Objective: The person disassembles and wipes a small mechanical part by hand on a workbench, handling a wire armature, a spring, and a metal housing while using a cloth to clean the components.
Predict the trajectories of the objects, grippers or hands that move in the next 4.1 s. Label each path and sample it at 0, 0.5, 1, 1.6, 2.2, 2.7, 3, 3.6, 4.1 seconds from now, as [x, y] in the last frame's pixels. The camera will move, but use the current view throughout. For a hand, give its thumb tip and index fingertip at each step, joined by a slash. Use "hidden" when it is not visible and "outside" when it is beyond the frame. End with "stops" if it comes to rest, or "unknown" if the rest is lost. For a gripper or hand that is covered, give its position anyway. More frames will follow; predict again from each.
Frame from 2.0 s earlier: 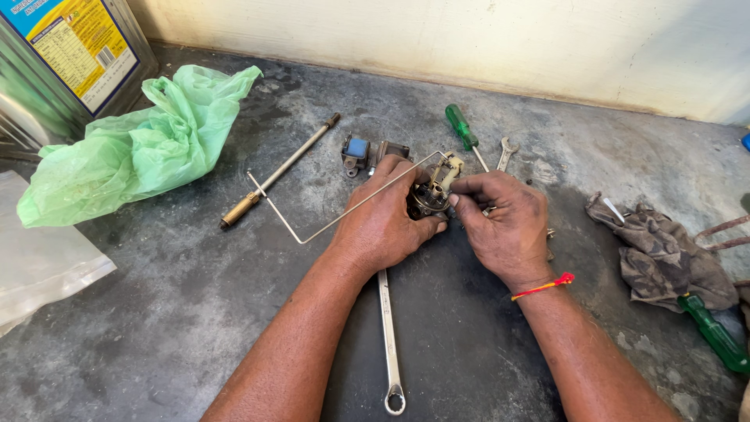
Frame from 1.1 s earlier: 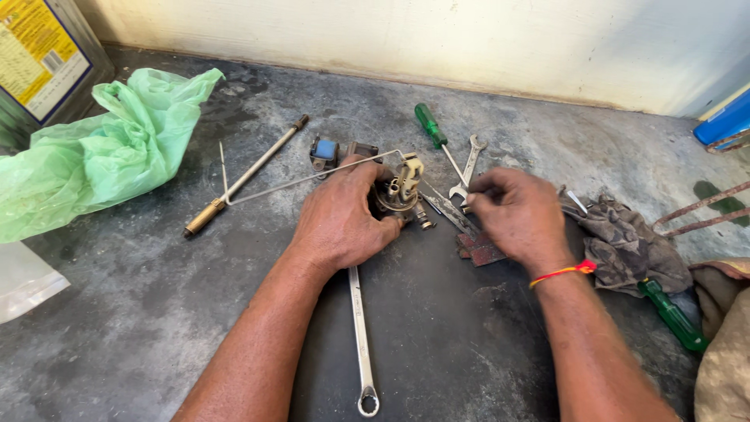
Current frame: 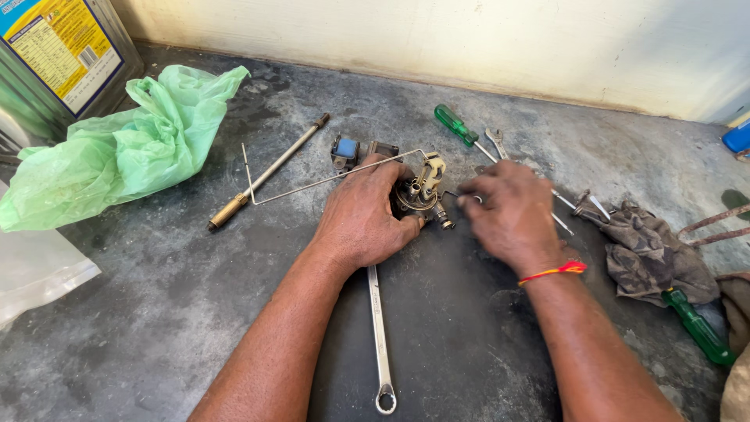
metal housing with bent wire arm: [418, 193] [420, 191] [430, 204] [432, 206] stops
small black hex key: [461, 193] [520, 146] [465, 181] [463, 188] [464, 189] [464, 189] [462, 181] [469, 188] [465, 188]
reddish-brown sandpaper piece: hidden [525, 256] [571, 258] stops
left hand: [412, 222]/[402, 178] [431, 224]/[407, 172] [441, 243]/[423, 190] [442, 244]/[427, 194] [442, 245]/[425, 196] [443, 245]/[427, 193] [441, 244]/[427, 191] [439, 251]/[432, 195] [442, 245]/[434, 194]
right hand: [466, 199]/[468, 191] [518, 163]/[529, 134] [476, 178]/[488, 159] [476, 180]/[483, 168] [476, 179]/[483, 168] [473, 180]/[477, 166] [470, 178]/[465, 161] [475, 170]/[472, 159] [473, 168]/[485, 162]

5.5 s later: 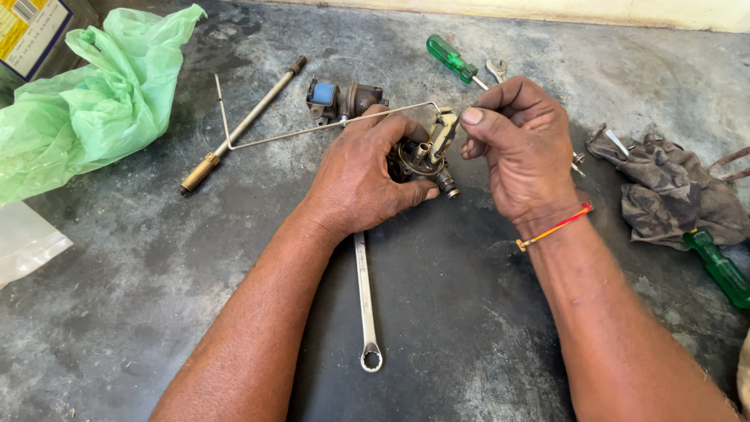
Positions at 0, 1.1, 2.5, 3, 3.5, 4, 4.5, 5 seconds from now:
left hand: [434, 198]/[416, 140] [426, 201]/[423, 146] [427, 202]/[420, 144] [428, 203]/[424, 142] [432, 199]/[419, 140] [430, 206]/[424, 143] [429, 202]/[425, 122] [430, 184]/[419, 115]
right hand: [469, 108]/[482, 103] [456, 114]/[462, 107] [460, 129]/[462, 114] [481, 119]/[473, 106] [460, 127]/[466, 113] [451, 131]/[456, 115] [495, 134]/[484, 111] [483, 127]/[475, 122]

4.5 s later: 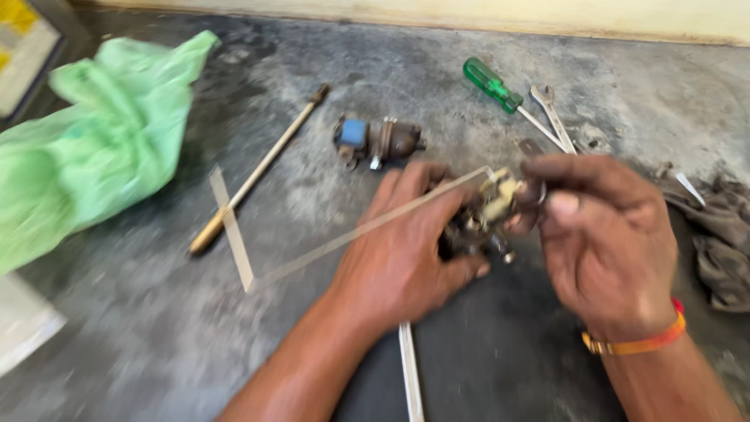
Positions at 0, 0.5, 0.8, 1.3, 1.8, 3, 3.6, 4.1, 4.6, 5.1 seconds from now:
metal housing with bent wire arm: [475, 223] [468, 202] [472, 203] [468, 217] [478, 216] [466, 211] [464, 211] [464, 210] [468, 213] [463, 219]
small black hex key: [533, 195] [508, 178] [516, 182] hidden hidden hidden hidden [515, 178] [520, 182] [516, 196]
left hand: [479, 274]/[475, 184] [475, 246]/[461, 169] [469, 244]/[463, 188] [478, 266]/[462, 203] [480, 268]/[467, 170] [478, 255]/[457, 182] [481, 259]/[455, 179] [478, 255]/[462, 185] [470, 258]/[463, 181] [446, 244]/[473, 184]
right hand: [559, 201]/[545, 175] [542, 190]/[532, 184] [536, 181]/[518, 164] [506, 192]/[515, 162] [530, 172]/[538, 159] [503, 169]/[528, 178] [506, 168]/[532, 175] [492, 187]/[510, 174] [549, 156]/[564, 146] [530, 164]/[543, 147]

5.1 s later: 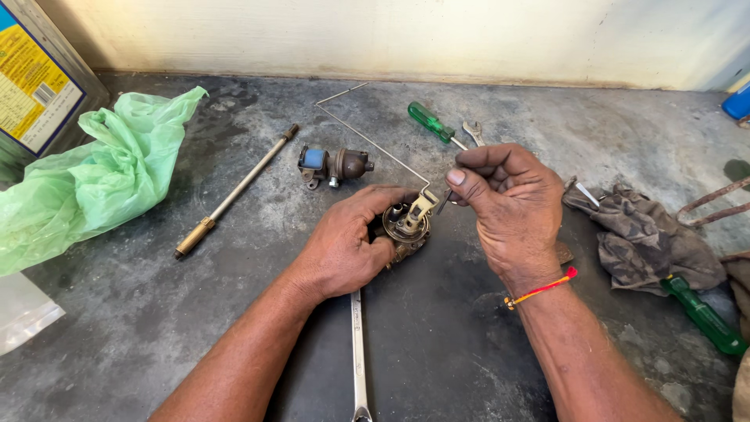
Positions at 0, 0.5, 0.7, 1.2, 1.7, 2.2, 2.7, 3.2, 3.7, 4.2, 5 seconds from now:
small black hex key: [445, 200] [433, 208] [425, 211] [424, 212] [423, 211] [431, 208] [431, 208] [430, 208] [430, 208] [426, 208] hidden
left hand: [391, 244]/[412, 193] [405, 265]/[410, 188] [406, 265]/[409, 189] [407, 268]/[410, 189] [410, 271]/[409, 188] [412, 285]/[409, 189] [410, 285]/[406, 191] [413, 283]/[404, 189] [411, 283]/[404, 186] [403, 281]/[409, 190] [415, 280]/[410, 194]
right hand: [453, 173]/[463, 159] [442, 192]/[454, 184] [434, 201]/[444, 196] [433, 197]/[443, 197] [433, 201]/[440, 196] [443, 208]/[447, 194] [446, 195]/[446, 183] [452, 200]/[450, 197] [443, 201]/[439, 189] [436, 205]/[445, 193] [434, 173]/[462, 191]

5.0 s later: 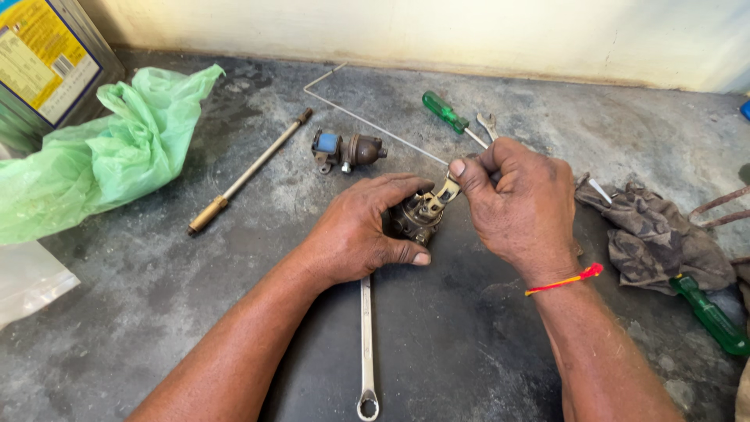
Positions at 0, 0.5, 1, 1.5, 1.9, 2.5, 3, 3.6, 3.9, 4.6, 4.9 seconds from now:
small black hex key: hidden hidden [439, 194] [434, 195] [432, 196] hidden hidden hidden hidden hidden [470, 159]
right hand: [453, 162]/[480, 181] [468, 169]/[468, 155] [451, 186]/[451, 172] [450, 189]/[448, 177] [439, 193]/[436, 171] [429, 198]/[439, 179] [430, 194]/[440, 180] [441, 203]/[439, 186] [438, 199]/[439, 181] [433, 200]/[434, 173] [481, 156]/[478, 138]

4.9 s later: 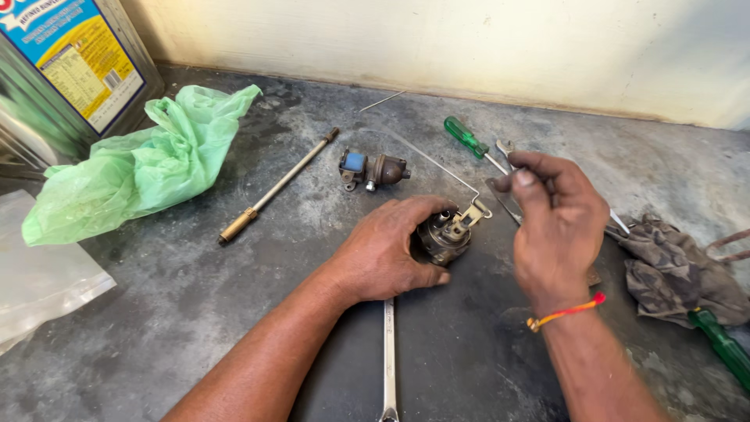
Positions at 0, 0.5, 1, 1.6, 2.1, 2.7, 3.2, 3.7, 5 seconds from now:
metal housing with bent wire arm: [446, 233] [447, 236] [446, 236] [449, 234] [446, 237] [448, 227] [451, 216] [451, 226] [449, 233]
small black hex key: [498, 185] hidden hidden [494, 230] stops
left hand: [443, 284]/[448, 205] [419, 266]/[449, 198] [419, 265]/[450, 197] [421, 264]/[453, 196] [421, 261]/[450, 196] [421, 244]/[439, 197] [455, 239]/[444, 204] [445, 244]/[445, 217] [447, 250]/[446, 221]
right hand: [508, 182]/[506, 165] [502, 208]/[485, 188] [500, 211]/[484, 188] [512, 210]/[500, 170] [500, 208]/[485, 180] [487, 200]/[477, 179] [492, 196]/[480, 164] [518, 179]/[512, 139] [563, 171]/[515, 143]

